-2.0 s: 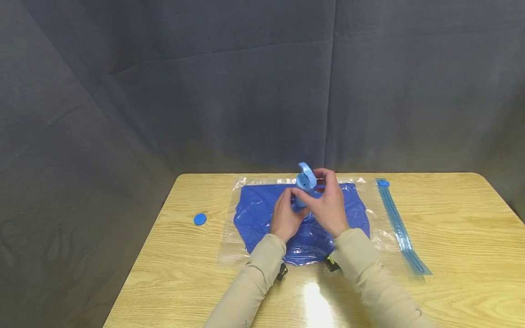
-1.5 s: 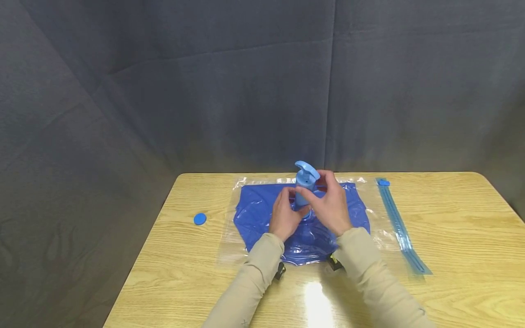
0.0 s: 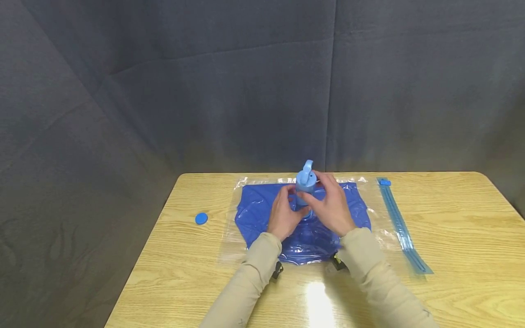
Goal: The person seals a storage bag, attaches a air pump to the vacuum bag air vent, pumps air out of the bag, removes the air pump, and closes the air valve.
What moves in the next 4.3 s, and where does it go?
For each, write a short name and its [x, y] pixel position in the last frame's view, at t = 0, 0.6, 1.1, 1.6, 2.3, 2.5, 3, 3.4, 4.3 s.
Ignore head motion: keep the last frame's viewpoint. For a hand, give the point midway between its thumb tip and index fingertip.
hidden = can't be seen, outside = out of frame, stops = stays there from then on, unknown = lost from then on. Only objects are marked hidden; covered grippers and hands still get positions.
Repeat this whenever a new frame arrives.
light blue hand air pump: [305, 190] [304, 190] [306, 191] [306, 192] [306, 191] [306, 191] [306, 189] [307, 186] [320, 188]
right hand: [304, 181] [306, 182] [304, 182] [302, 185] [303, 185] [303, 186] [303, 185] [307, 181] [321, 176]

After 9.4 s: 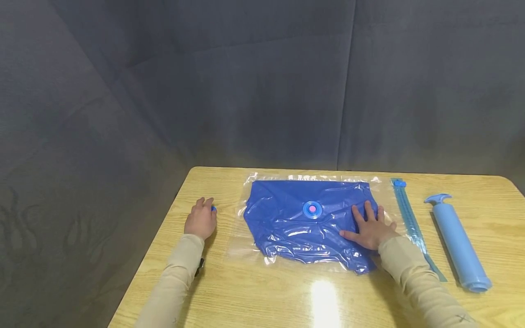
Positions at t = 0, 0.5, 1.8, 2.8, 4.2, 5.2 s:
round blue valve cap: [212, 210] [211, 211] [215, 209] [270, 198] [310, 209] [311, 210]
left hand: [219, 203] [213, 206] [221, 205] [273, 195] [309, 206] [311, 207]

